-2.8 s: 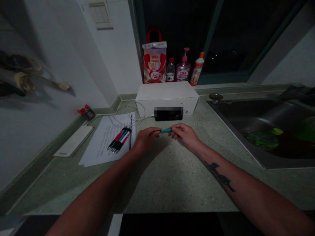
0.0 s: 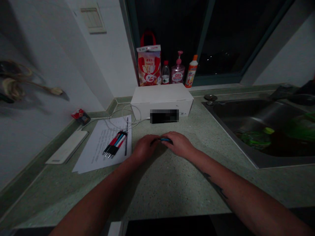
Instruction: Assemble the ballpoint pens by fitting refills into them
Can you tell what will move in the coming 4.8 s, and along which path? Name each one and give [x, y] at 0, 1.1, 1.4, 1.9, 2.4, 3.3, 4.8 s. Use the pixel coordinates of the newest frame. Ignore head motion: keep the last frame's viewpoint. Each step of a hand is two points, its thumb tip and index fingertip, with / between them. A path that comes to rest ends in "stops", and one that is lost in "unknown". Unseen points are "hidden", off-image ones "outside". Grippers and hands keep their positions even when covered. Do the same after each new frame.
blue pen barrel: [165, 140] [175, 125] [171, 129] [166, 131] [163, 134] stops
black pen grip section: [157, 140] [156, 141] [160, 146] stops
thin pen refill: hidden [164, 142] [168, 147] [165, 149] stops
left hand: [158, 141]/[161, 140] [156, 143]/[159, 141] [160, 147]/[164, 146] [159, 140]/[157, 133] [158, 137]/[162, 135] [153, 135]/[157, 133] [157, 139]/[159, 141]
right hand: [163, 142]/[160, 140] [176, 127]/[172, 123] [173, 128]/[168, 127] [169, 130]/[168, 127] [166, 135]/[164, 132] [167, 135]/[164, 135] [169, 134]/[167, 134]

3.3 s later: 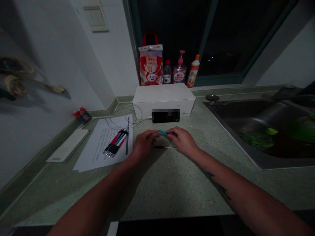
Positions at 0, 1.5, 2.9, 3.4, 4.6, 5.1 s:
black pen grip section: [159, 147] [159, 147] hidden hidden [157, 140] [162, 136]
left hand: [154, 134]/[158, 132] [158, 138]/[160, 140] [155, 139]/[157, 136] [152, 136]/[154, 137] [164, 143]/[163, 132] [158, 137]/[160, 136]
right hand: [168, 135]/[165, 134] [170, 133]/[168, 133] [168, 136]/[167, 138] [171, 135]/[170, 137] [163, 144]/[158, 141] [168, 134]/[167, 136]

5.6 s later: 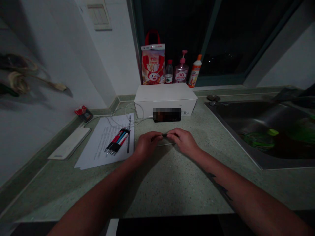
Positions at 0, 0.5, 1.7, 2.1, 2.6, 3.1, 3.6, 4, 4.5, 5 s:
black pen grip section: [165, 136] [165, 136] [166, 135] [167, 135] [165, 145] [164, 149] [164, 148] [167, 136] stops
left hand: [160, 137]/[163, 137] [160, 137]/[163, 136] [161, 137]/[163, 137] [160, 137]/[163, 136] [148, 132]/[152, 132] [146, 136]/[149, 134] [148, 134]/[149, 136] [159, 137]/[161, 136] stops
right hand: [168, 135]/[167, 137] [167, 136]/[166, 136] [167, 137]/[166, 138] [167, 138]/[165, 135] [165, 147]/[162, 146] [170, 134]/[168, 134] [164, 150]/[164, 149] [168, 139]/[168, 137] stops

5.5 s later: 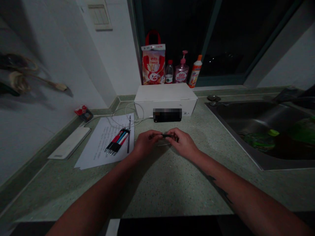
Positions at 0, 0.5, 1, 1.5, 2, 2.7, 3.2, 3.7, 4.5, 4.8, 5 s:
black pen grip section: [167, 136] [165, 136] [173, 152] stops
thin pen refill: [165, 145] [165, 145] [164, 145] [163, 144] [163, 138] [164, 138] [164, 138] [165, 142] [168, 144] stops
left hand: [161, 137]/[162, 136] [161, 136]/[162, 138] [167, 153]/[170, 153] [153, 138]/[155, 138] [154, 136]/[158, 137] [154, 135]/[158, 137] [154, 136]/[158, 137] [159, 141]/[163, 141] [157, 137]/[158, 139] stops
right hand: [167, 138]/[167, 135] [168, 136]/[168, 141] [170, 140]/[170, 141] [171, 144]/[171, 146] [172, 139]/[171, 141] [172, 139]/[171, 140] [172, 139]/[171, 140] [171, 143]/[170, 144] [173, 136]/[172, 137] [171, 138]/[170, 138] [170, 138]/[169, 138]

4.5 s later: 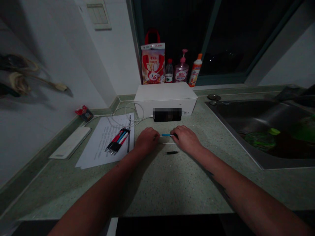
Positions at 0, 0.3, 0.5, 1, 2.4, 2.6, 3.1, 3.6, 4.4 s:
blue pen barrel: [166, 135] [166, 136] [165, 136] [175, 125] [169, 133] [175, 126] [174, 126] hidden hidden
black pen grip section: [172, 153] [172, 153] [172, 153] [172, 153] [172, 153] [172, 153] [167, 141] [150, 131] [155, 132]
thin pen refill: [169, 144] [169, 144] [169, 144] [170, 144] [160, 134] [171, 119] [169, 121] [162, 129] [163, 132]
left hand: [157, 136]/[158, 138] [157, 136]/[158, 138] [158, 136]/[158, 136] [162, 144]/[163, 144] [160, 134]/[161, 127] [164, 136]/[162, 125] [167, 143]/[169, 143] [153, 130]/[156, 128] [157, 133]/[160, 132]
right hand: [173, 136]/[172, 136] [171, 137]/[171, 137] [170, 137]/[170, 138] [176, 131]/[173, 126] [172, 134]/[168, 133] [176, 131]/[173, 123] [179, 131]/[172, 122] [179, 135]/[167, 128] [176, 137]/[164, 132]

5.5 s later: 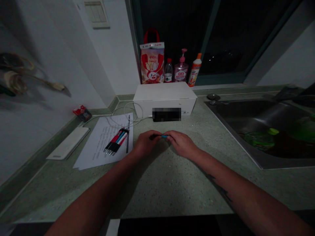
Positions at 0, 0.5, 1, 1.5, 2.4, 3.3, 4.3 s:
left hand: [159, 137]/[162, 136] [161, 140]/[163, 138] [160, 139]/[163, 138] [159, 135]/[159, 137] [157, 134]/[157, 133] stops
right hand: [168, 138]/[163, 137] [168, 139]/[164, 139] [166, 139]/[165, 140] [167, 137]/[166, 138] [168, 135]/[167, 135] [168, 136]/[167, 137] [169, 133]/[170, 131]

